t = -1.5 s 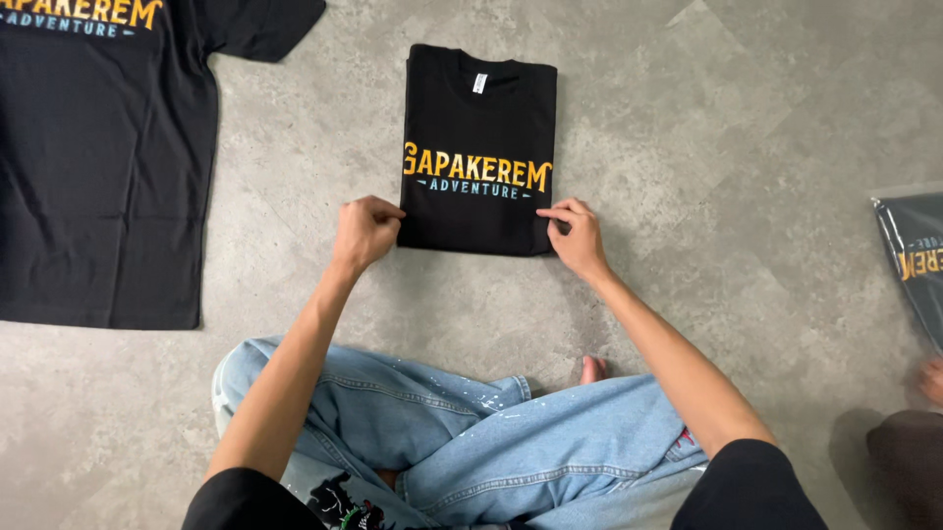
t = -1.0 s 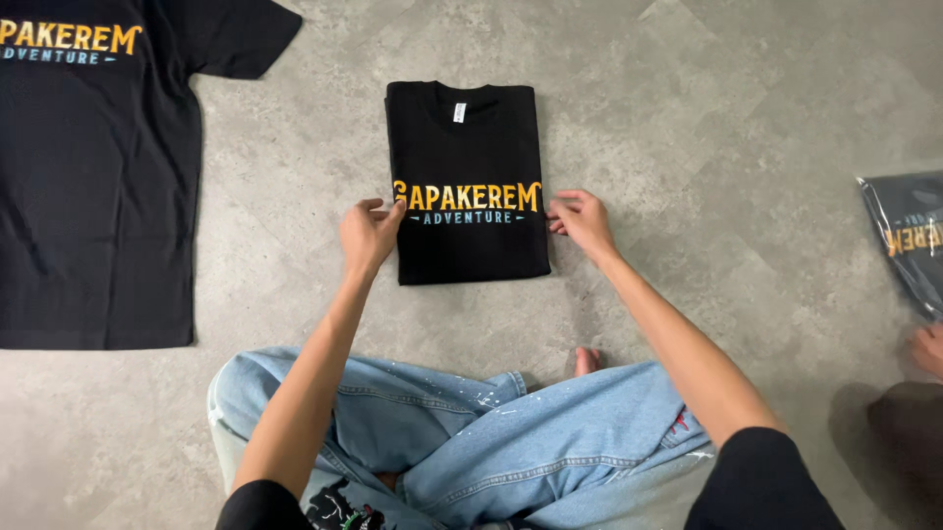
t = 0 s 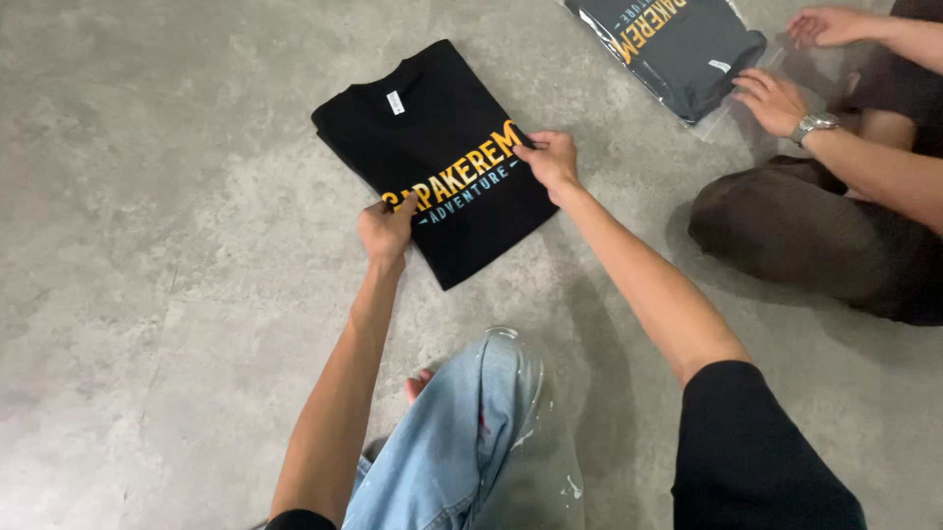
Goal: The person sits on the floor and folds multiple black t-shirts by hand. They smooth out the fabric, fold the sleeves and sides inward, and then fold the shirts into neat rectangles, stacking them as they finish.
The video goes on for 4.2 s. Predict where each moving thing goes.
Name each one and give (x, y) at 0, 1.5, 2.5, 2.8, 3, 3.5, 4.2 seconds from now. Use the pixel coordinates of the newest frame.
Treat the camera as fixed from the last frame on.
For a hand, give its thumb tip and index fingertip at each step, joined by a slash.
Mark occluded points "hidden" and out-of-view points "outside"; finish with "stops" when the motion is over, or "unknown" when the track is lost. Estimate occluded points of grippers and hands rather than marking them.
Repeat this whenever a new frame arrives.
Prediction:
black printed t-shirt: (438, 162) (492, 114) (503, 107) stops
left hand: (416, 194)/(404, 204) (502, 189)/(497, 148) (271, 300)/(242, 265) (66, 455)/(10, 436) outside outside outside
right hand: (510, 147)/(525, 136) (516, 137)/(533, 105) (347, 227)/(361, 180) (159, 314)/(165, 259) (26, 383)/(22, 341) outside outside

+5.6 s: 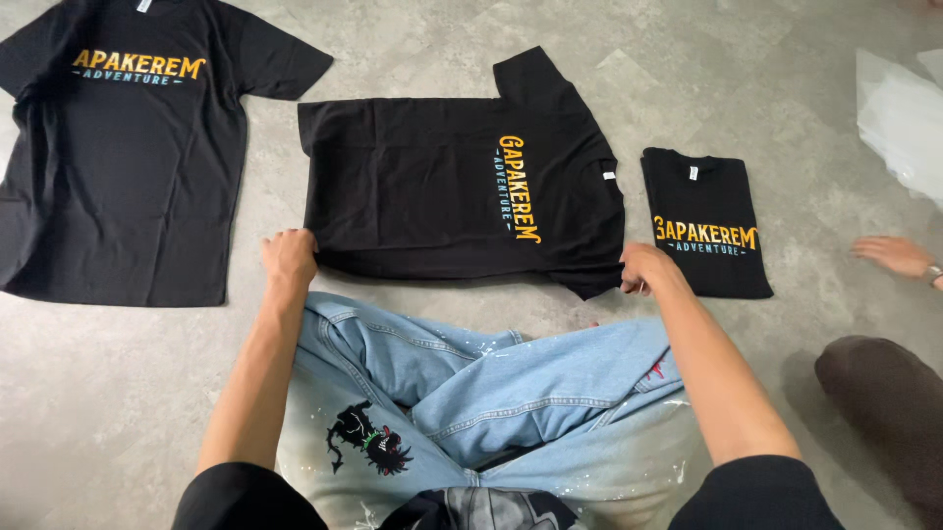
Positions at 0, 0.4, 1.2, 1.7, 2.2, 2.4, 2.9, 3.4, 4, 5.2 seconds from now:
black printed t-shirt: (464, 188) (461, 184) (455, 182) (456, 180) (445, 168) (453, 170) (462, 184) (458, 191) (453, 182) (451, 172)
left hand: (304, 253)/(312, 254) (284, 251)/(293, 240) (296, 206)/(255, 189) (293, 201)/(280, 170) outside (310, 120)/(250, 98) (320, 242)/(280, 230) (303, 243)/(275, 229) (295, 243)/(296, 246) (288, 214)/(268, 200)
right hand: (624, 291)/(625, 283) (609, 302)/(607, 283) (590, 251)/(605, 226) (604, 251)/(606, 254) (710, 104)/(735, 71) (645, 158)/(662, 156) (612, 299)/(616, 261) (609, 313)/(606, 300) (610, 293)/(603, 290) (606, 240)/(618, 240)

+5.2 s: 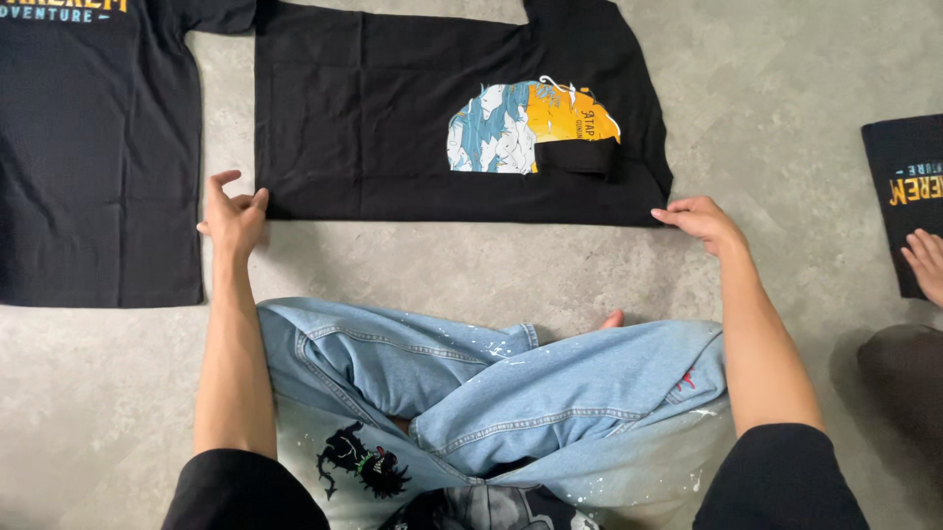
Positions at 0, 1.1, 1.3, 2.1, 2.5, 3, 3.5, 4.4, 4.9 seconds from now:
black printed t-shirt: (460, 125) (467, 161) (467, 150) (470, 152) (471, 153) (467, 149) (464, 157) (454, 153) (451, 179)
left hand: (264, 192)/(238, 177) (386, 193)/(371, 168) (533, 214)/(539, 188) (447, 204)/(447, 189) (323, 213)/(314, 204) (316, 204)/(311, 198) (326, 88)/(316, 59) (284, 92)/(291, 46) (267, 118)/(275, 102)
right hand: (650, 213)/(664, 210) (627, 234)/(650, 209) (594, 226)/(621, 195) (620, 162)/(646, 151) (617, 169)/(635, 165) (639, 155)/(649, 156) (641, 73)/(656, 58) (604, 93)/(598, 43) (622, 145)/(621, 119)

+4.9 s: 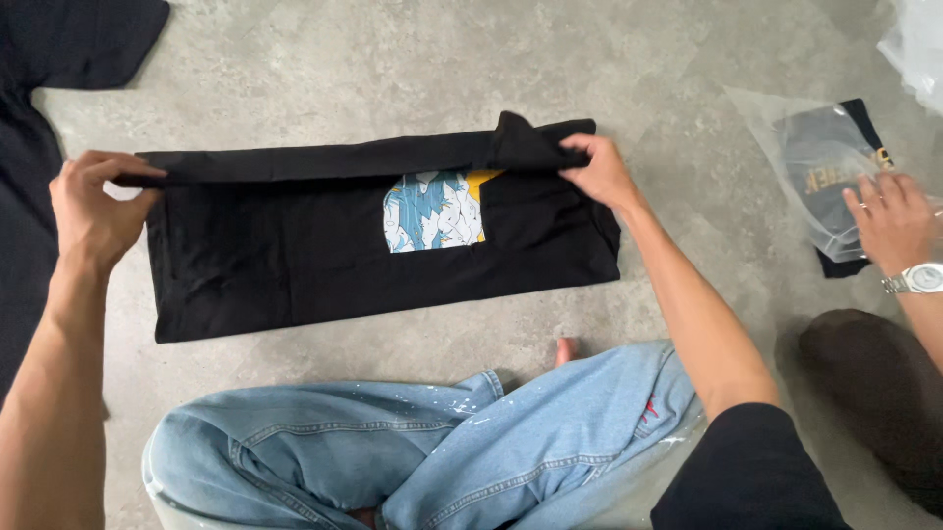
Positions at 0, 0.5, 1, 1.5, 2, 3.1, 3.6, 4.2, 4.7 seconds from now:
black printed t-shirt: (386, 231) (384, 233) (385, 230) (386, 228) (381, 234) (394, 234) (400, 225) (409, 220) (363, 233)
left hand: (154, 190)/(161, 172) (163, 216)/(168, 201) (141, 232)/(170, 203) (515, 187)/(497, 164) (492, 181)/(472, 147) (380, 212)/(372, 169) (204, 293)/(189, 270) (207, 313)/(185, 320) (147, 307)/(84, 287)
right hand: (561, 172)/(557, 145) (547, 201)/(550, 195) (571, 214)/(572, 186) (571, 201)/(571, 200) (572, 182)/(584, 162) (637, 152)/(636, 138) (577, 249)/(590, 244) (256, 171)/(243, 147) (173, 162)/(158, 133)

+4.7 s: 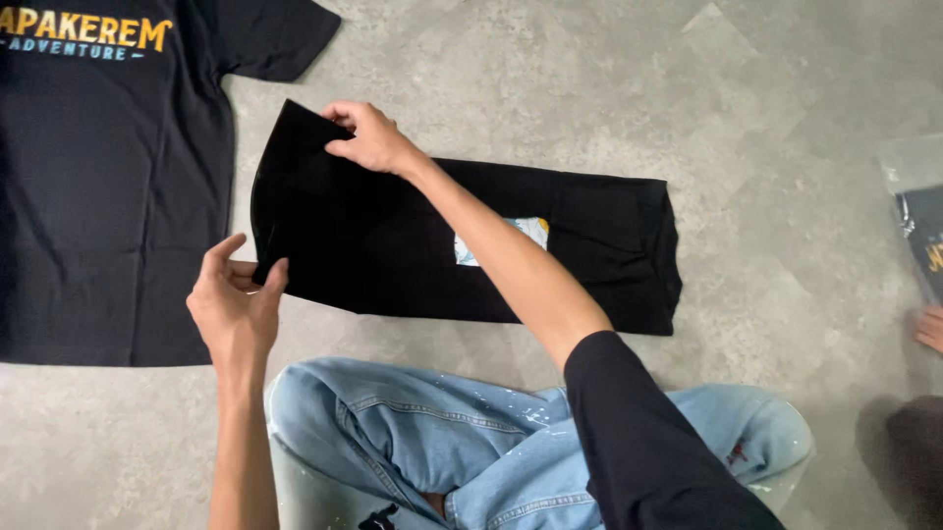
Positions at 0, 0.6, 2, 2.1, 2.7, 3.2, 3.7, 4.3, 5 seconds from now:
black printed t-shirt: (464, 236) (578, 246) (579, 248) (579, 248) (561, 264) (582, 271) (759, 160) (752, 233) (753, 230)
left hand: (283, 267)/(241, 241) (669, 308)/(664, 297) (551, 266)/(541, 238) (511, 272)/(459, 252) (480, 230)/(462, 228) (533, 239)/(520, 241) (788, 143)/(782, 136) (723, 310)/(753, 297) (754, 333)/(769, 301)
right hand: (318, 148)/(311, 122) (647, 146)/(633, 154) (628, 180)/(646, 154) (575, 182)/(590, 146) (577, 203)/(589, 179) (621, 215)/(622, 202) (862, 155)/(868, 147) (882, 326)/(850, 309) (797, 283)/(820, 266)

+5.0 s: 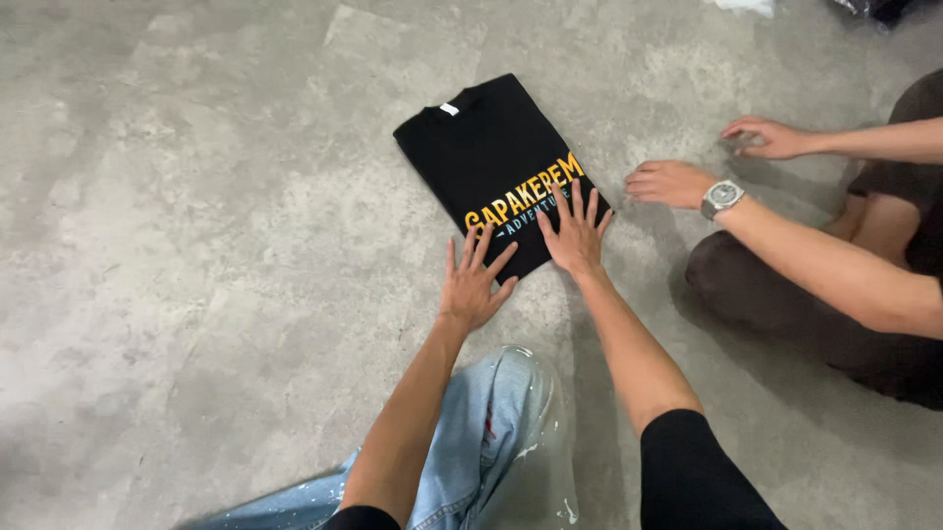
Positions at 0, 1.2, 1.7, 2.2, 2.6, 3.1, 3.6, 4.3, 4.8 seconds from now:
black printed t-shirt: (501, 180) (599, 121) stops
black printed t-shirt: hidden outside outside outside outside (60, 286) (197, 286) (210, 251) (207, 262)
left hand: (518, 280)/(518, 244) outside outside outside outside outside (86, 484)/(82, 485) (35, 400)/(3, 401) (55, 441)/(5, 431)
right hand: (539, 211)/(554, 184) (300, 334)/(303, 298) (42, 343)/(34, 327) outside outside (404, 183)/(397, 172) (474, 317)/(468, 317) (424, 233)/(446, 210) (450, 246)/(451, 220)

